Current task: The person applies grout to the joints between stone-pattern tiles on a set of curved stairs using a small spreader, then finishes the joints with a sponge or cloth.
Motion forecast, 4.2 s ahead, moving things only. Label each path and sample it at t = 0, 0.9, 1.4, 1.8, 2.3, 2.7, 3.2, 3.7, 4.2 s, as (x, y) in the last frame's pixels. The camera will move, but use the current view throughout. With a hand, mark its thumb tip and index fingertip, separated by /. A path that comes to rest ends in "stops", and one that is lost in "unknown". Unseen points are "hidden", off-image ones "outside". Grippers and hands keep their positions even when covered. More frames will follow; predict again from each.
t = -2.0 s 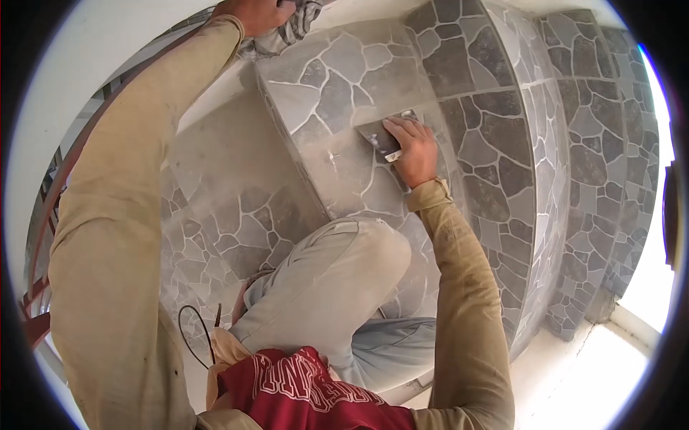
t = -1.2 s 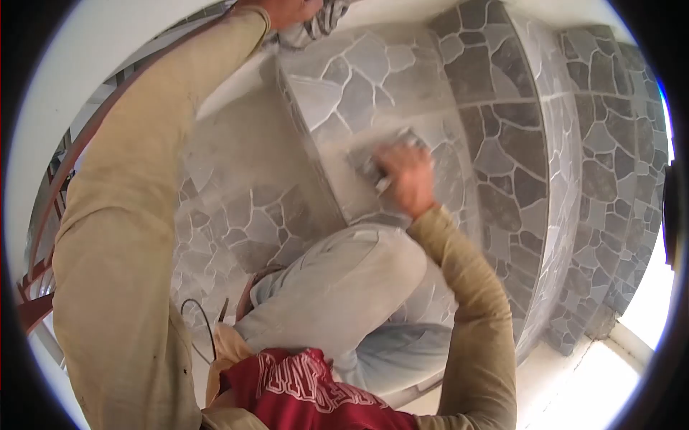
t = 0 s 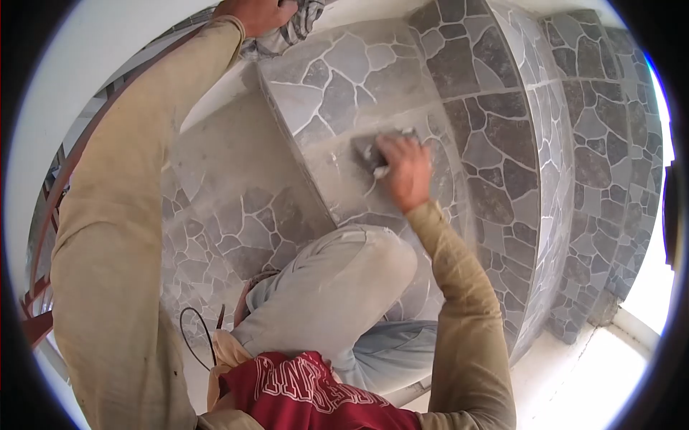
black grout spreader with pale handle: (384, 153) (382, 156) (393, 143) (396, 129) (402, 126) (358, 172) (350, 171) (352, 166) (348, 170)
right hand: (387, 154)/(381, 137) (386, 158)/(380, 138) (399, 145)/(394, 126) (396, 141)/(391, 121) (395, 146)/(390, 125) (372, 175)/(357, 150) (348, 177)/(338, 156) (357, 164)/(345, 146) (351, 167)/(337, 153)

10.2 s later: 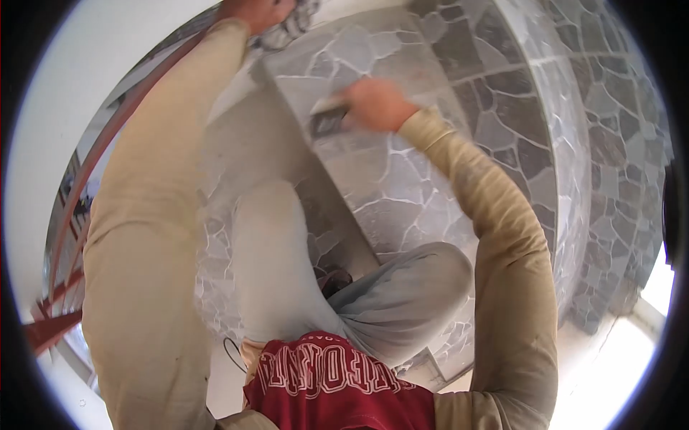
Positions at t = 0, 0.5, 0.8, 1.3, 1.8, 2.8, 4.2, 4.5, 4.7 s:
black grout spreader with pale handle: (329, 118) (401, 85) (388, 87) (341, 130) (461, 93) (393, 111) (418, 122) (392, 90) (429, 101)
grey and white striped cloth: (289, 26) (291, 24) (285, 29) (288, 26) (286, 19) (283, 9) (559, 227) (569, 231) (568, 228)
left hand: outside outside outside outside outside outside (401, 142)/(403, 115) (390, 100)/(405, 53) (430, 109)/(428, 70)
right hand: (349, 122)/(338, 105) (414, 77)/(406, 60) (403, 88)/(391, 67) (364, 113)/(355, 100) (464, 103)/(462, 85) (412, 95)/(397, 84) (568, 239)/(575, 229) (587, 245)/(588, 240) (586, 245)/(587, 241)

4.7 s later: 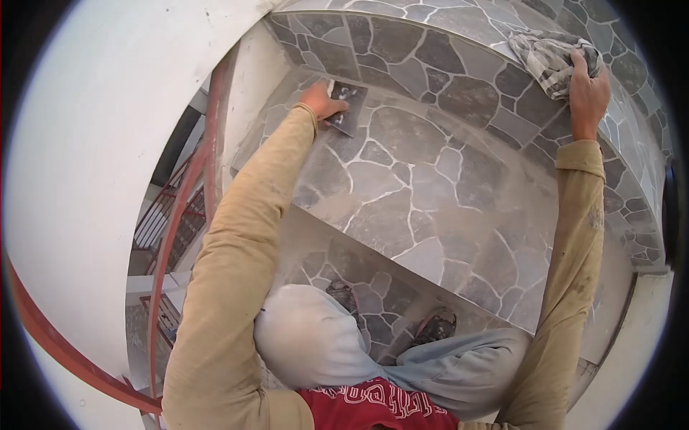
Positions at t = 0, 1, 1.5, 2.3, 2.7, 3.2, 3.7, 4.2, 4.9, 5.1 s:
black grout spreader with pale handle: (346, 106) (335, 64) (333, 73) (318, 90) (310, 189) (377, 129) (325, 135) (319, 235) (417, 273) (465, 158)
grey and white striped cloth: (550, 61) (567, 70) (558, 64) (565, 73) (569, 75) (561, 77) (557, 85) (559, 98) (557, 95) (553, 86)
left hand: (345, 111)/(327, 89) (329, 68)/(335, 64) (327, 75)/(339, 73) (304, 97)/(319, 89) (295, 164)/(321, 164) (352, 126)/(372, 120) (314, 142)/(328, 138) (301, 233)/(327, 231) (391, 262)/(424, 260) (452, 169)/(465, 163)
right hand: (578, 48)/(580, 48) (591, 57)/(590, 55) (583, 53)/(584, 53) (591, 60)/(589, 57) (595, 63)/(593, 58) (587, 66)/(584, 63) stops

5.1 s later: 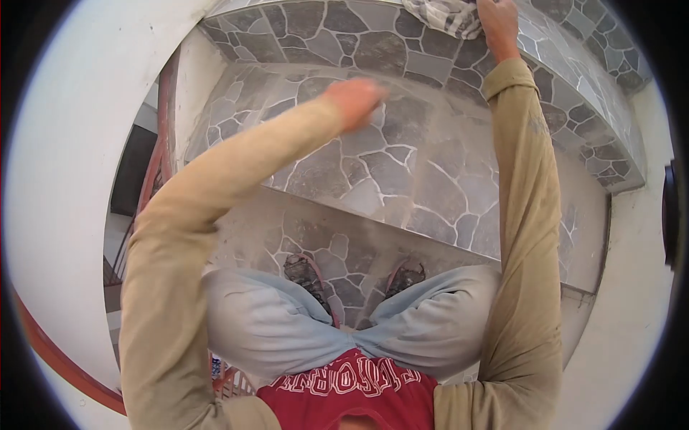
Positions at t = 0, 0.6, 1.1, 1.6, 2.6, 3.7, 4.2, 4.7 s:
black grout spreader with pale handle: (379, 99) (336, 239) (358, 162) (160, 171) stops
grey and white striped cloth: (447, 15) (455, 24) (397, 22) (344, 94) (283, 75) (229, 73) (357, 81) (210, 106)
left hand: (368, 110)/(380, 104) (314, 231)/(350, 232) (333, 188)/(361, 178) (162, 175)/(159, 167) (155, 164)/(155, 162) (156, 162)/(155, 163) (156, 162)/(155, 160) (157, 161)/(154, 156)
right hand: outside outside outside (348, 106)/(343, 81) (289, 78)/(287, 70) (239, 75)/(236, 69) (364, 88)/(355, 70) (209, 113)/(205, 107)

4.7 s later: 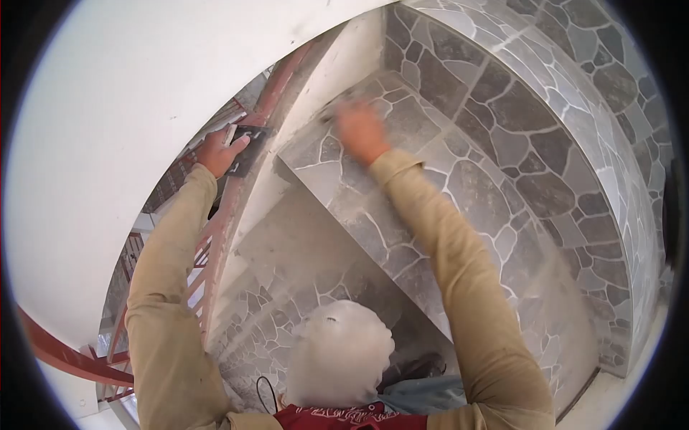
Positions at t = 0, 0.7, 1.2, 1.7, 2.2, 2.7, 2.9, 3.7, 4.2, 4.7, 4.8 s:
black grout spreader with pale handle: (244, 149) (244, 135) (244, 134) (242, 140) stops
grey and white striped cloth: (344, 112) (311, 146) (330, 126) (300, 154) (298, 152) (267, 223) (409, 127) (351, 188) (431, 151) (392, 180) (427, 160)
right hand: (340, 120)/(336, 108) (310, 154)/(308, 145) (337, 127)/(333, 119) (313, 152)/(307, 143) (309, 151)/(303, 141) (285, 217)/(275, 208) (394, 144)/(388, 131) (355, 202)/(337, 186) (414, 169)/(410, 158) (435, 153)/(432, 147) (435, 159)/(430, 150)

